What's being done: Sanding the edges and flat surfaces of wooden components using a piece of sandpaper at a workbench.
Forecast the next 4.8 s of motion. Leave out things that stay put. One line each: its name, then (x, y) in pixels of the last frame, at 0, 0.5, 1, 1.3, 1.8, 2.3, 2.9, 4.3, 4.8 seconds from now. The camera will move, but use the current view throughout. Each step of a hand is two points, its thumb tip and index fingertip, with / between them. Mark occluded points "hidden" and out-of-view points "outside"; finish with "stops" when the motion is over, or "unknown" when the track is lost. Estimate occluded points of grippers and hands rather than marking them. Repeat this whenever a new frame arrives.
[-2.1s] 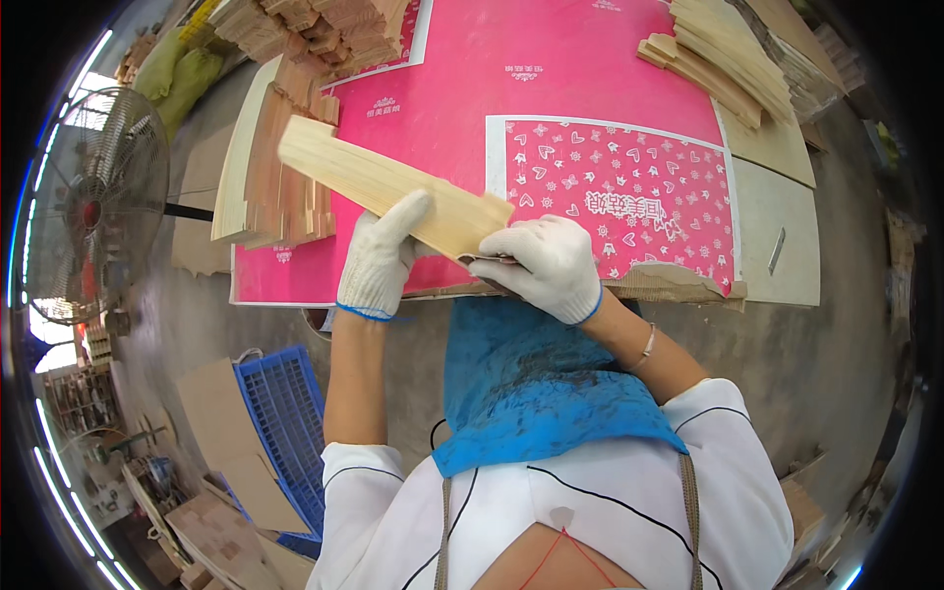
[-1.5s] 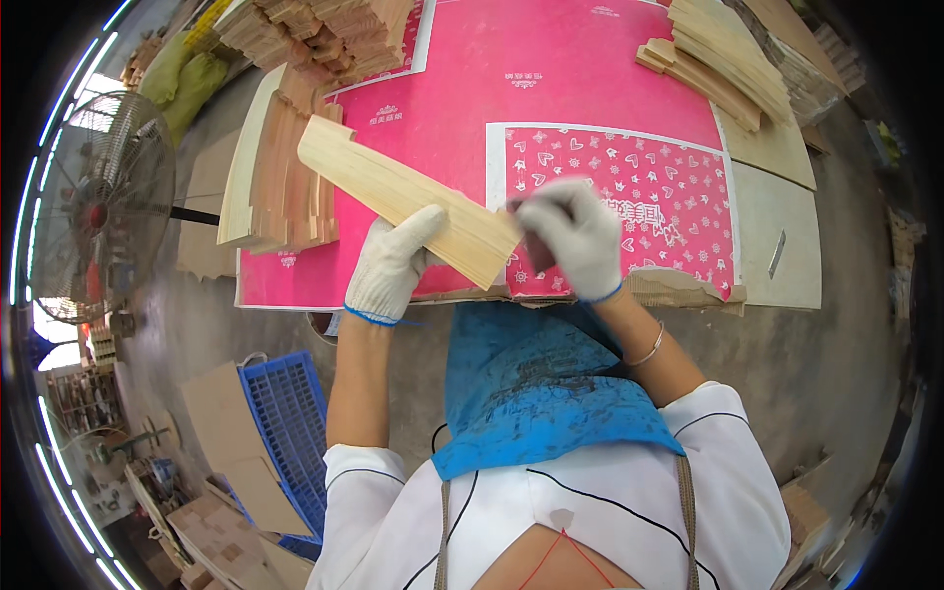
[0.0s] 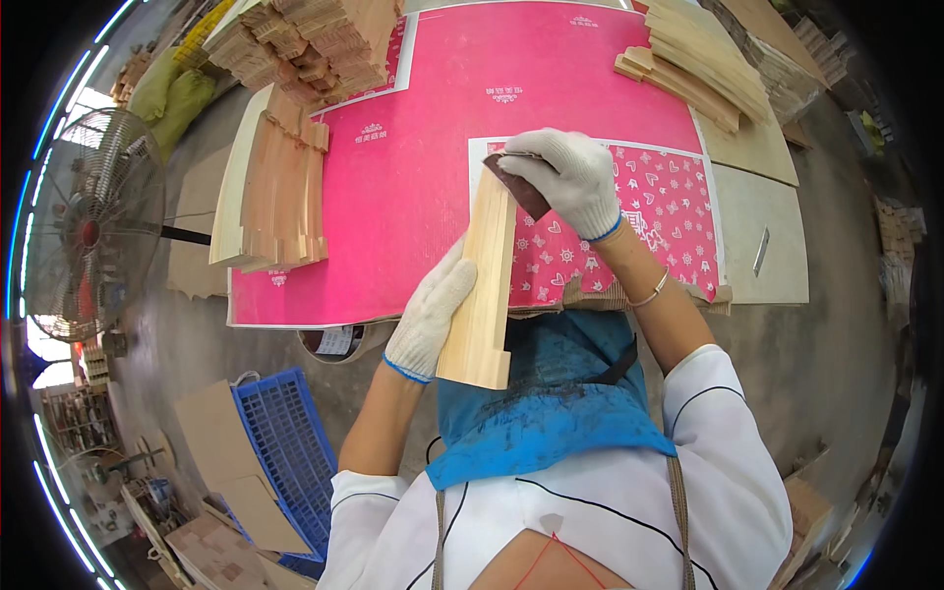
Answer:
dark red sandpaper: (519, 183) (552, 173) (530, 176) (572, 175) (506, 157) (484, 226) (542, 164) (488, 256) (485, 242)
notched wooden slat: (484, 273) (461, 226) (471, 213) (482, 213) (463, 201) (469, 194) (462, 288) (471, 302) (472, 302)
left hand: (468, 260)/(480, 235) (453, 244)/(436, 207) (467, 256)/(438, 207) (462, 246)/(444, 210) (462, 240)/(432, 195) (465, 245)/(435, 210) (440, 277)/(486, 273) (460, 286)/(494, 273) (462, 285)/(494, 272)
right hand: (502, 172)/(503, 163) (536, 147)/(538, 148) (514, 148)/(532, 146) (556, 149)/(570, 154) (501, 130)/(516, 131) (485, 199)/(491, 186) (531, 130)/(529, 136) (492, 249)/(504, 245) (489, 245)/(501, 242)

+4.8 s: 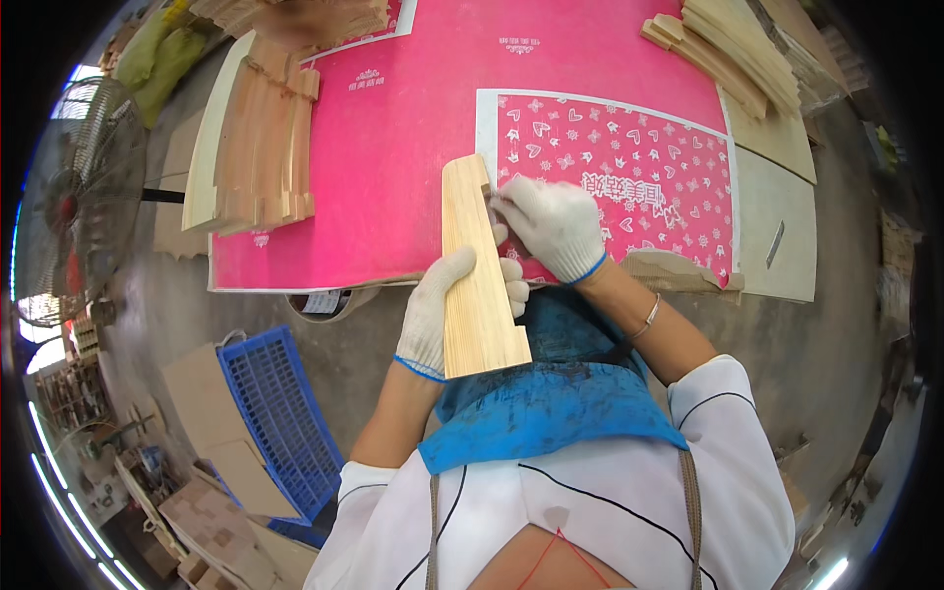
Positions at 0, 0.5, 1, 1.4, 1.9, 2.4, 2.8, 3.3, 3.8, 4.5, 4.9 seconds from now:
dark red sandpaper: (494, 199) (500, 218) (500, 215) (524, 218) (532, 159) (510, 200) (560, 161) (561, 200) (558, 208) (614, 194) (795, 145)
notched wooden slat: (476, 265) (474, 262) (475, 261) (468, 257) (449, 259) (439, 234) (413, 217) (216, 126) (222, 121) (217, 102) (217, 102)
left hand: (467, 247)/(502, 233) (462, 243)/(505, 231) (464, 241)/(504, 231) (469, 261)/(487, 247) (433, 249)/(486, 231) (410, 233)/(469, 220) (420, 236)/(432, 215) (214, 121)/(206, 108) (239, 132)/(186, 110) (420, 67)/outside outside
right hand: (498, 204)/(512, 200) (498, 212)/(507, 208) (504, 216)/(515, 210) (498, 183)/(502, 166) (525, 120)/(530, 114) (504, 177)/(509, 168) (562, 126)/(561, 123) (556, 168)/(555, 168) (556, 180)/(555, 179) (619, 177)/(612, 171) (804, 134)/(797, 124)

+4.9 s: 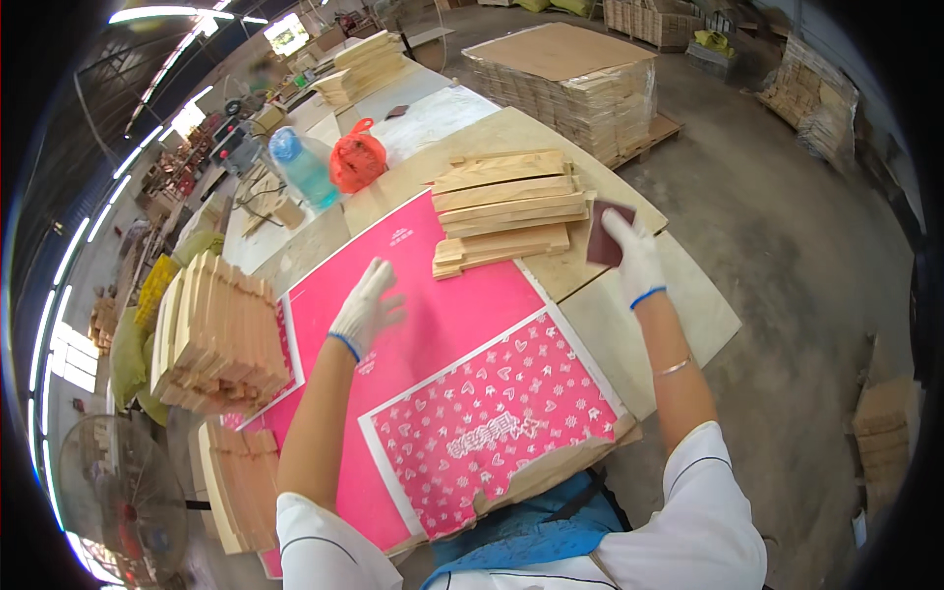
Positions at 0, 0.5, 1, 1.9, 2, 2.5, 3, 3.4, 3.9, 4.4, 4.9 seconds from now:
dark red sandpaper: (608, 233) (603, 188) (574, 210) (475, 429) (483, 439) (473, 361) (496, 350) (521, 393) (466, 348) (437, 394) (414, 489)
bunch of wooden slats: (510, 206) (509, 212) (497, 217) (398, 407) (396, 417) (389, 423) (389, 423) (389, 423) (389, 423) (402, 420) (383, 459)
notched wooden slat: hidden hidden hidden (432, 366) (432, 373) (426, 380) (446, 385) (446, 376) (303, 391) (368, 416) (362, 438)
left hand: (382, 263)/(376, 268) (437, 184)/(432, 200) (449, 196)/(444, 213) (328, 378)/(335, 372) (327, 387)/(333, 378) (327, 409)/(300, 390) (419, 382)/(430, 353) (421, 386)/(430, 359) (306, 376)/(315, 372) (362, 426)/(357, 411) (367, 452)/(354, 428)
right hand: (604, 216)/(598, 208) (599, 169)/(596, 166) (570, 191)/(567, 183) (473, 419)/(467, 410) (478, 431)/(469, 422) (459, 353)/(457, 347) (481, 348)/(479, 346) (510, 375)/(504, 376) (454, 330)/(447, 331) (424, 387)/(420, 388) (403, 480)/(392, 476)

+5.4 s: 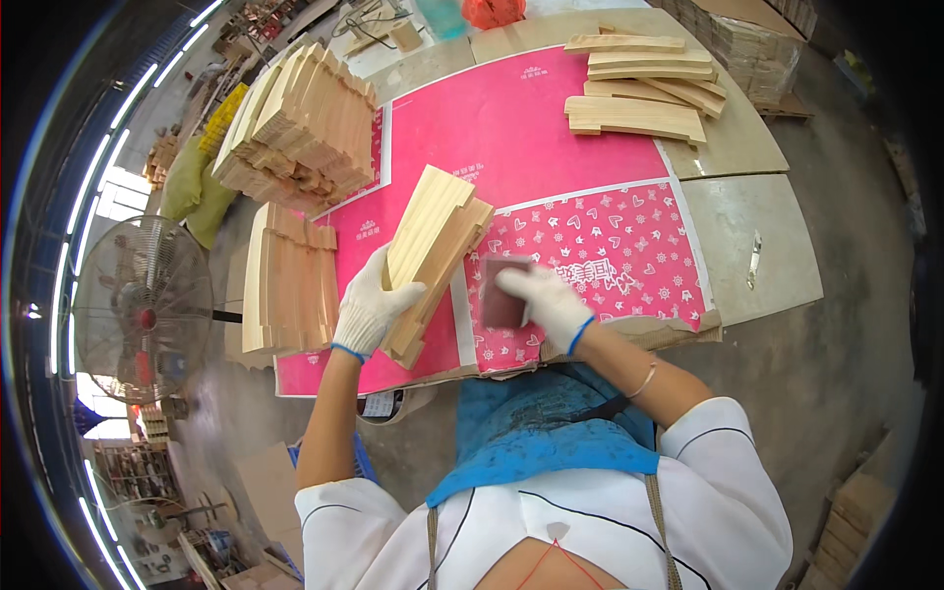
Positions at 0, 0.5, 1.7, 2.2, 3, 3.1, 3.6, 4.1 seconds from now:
dark red sandpaper: (504, 294) (502, 158) (544, 194) (564, 221) (530, 196) (535, 197) (546, 211) (619, 244)
bunch of wooden slats: (438, 277) (439, 268) (467, 270) (478, 269) stops
notched wooden slat: (420, 240) (428, 252) (468, 256) (477, 257) (485, 257) (485, 257) (480, 255) (489, 238)
left hand: (425, 286)/(399, 245) (352, 326)/(346, 310) (369, 281)/(384, 256) (490, 297)/(478, 215) (513, 283)/(492, 212) (511, 281)/(490, 215) (511, 272)/(489, 210) (498, 249)/(491, 214)
right hand: (502, 276)/(489, 274) (506, 145)/(491, 141) (551, 176)/(534, 173) (574, 201)/(557, 194) (524, 187)/(535, 195) (531, 184)/(531, 192) (540, 194)/(539, 199) (619, 216)/(605, 215)

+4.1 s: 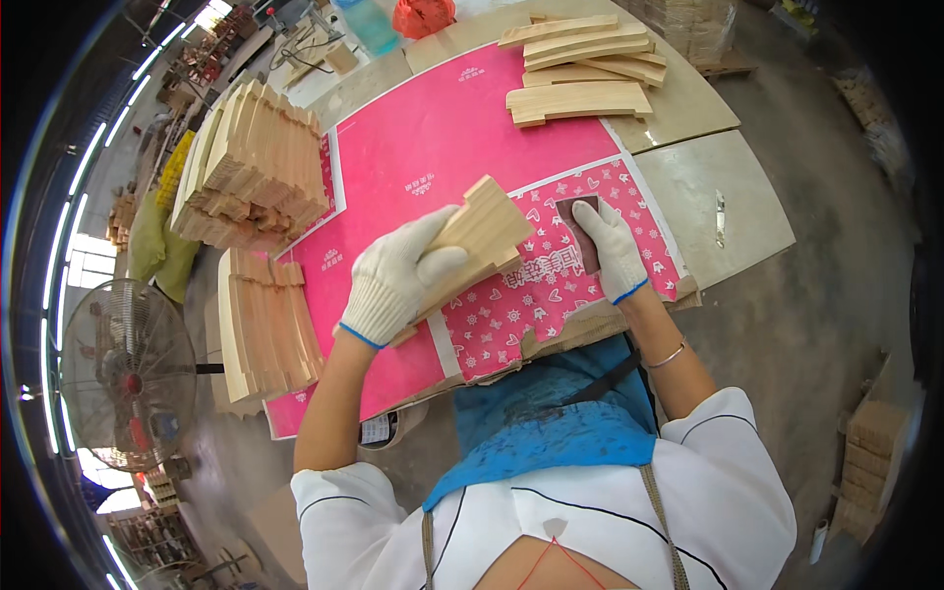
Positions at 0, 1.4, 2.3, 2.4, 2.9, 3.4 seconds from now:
dark red sandpaper: (581, 233) (559, 252) (443, 250) (523, 171) (533, 169) (493, 203)
notched wooden slat: (450, 251) (450, 251) (439, 257) (440, 248) (450, 262) (398, 261)
left hand: (461, 260)/(449, 226) (461, 289)/(428, 225) (452, 309)/(416, 250) (440, 306)/(403, 249) (438, 319)/(410, 251) (468, 350)/(447, 304)
right hand: (577, 205)/(563, 206) (549, 225)/(546, 220) (456, 242)/(465, 228) (493, 173)/(503, 162) (506, 146)/(506, 143) (472, 181)/(475, 179)

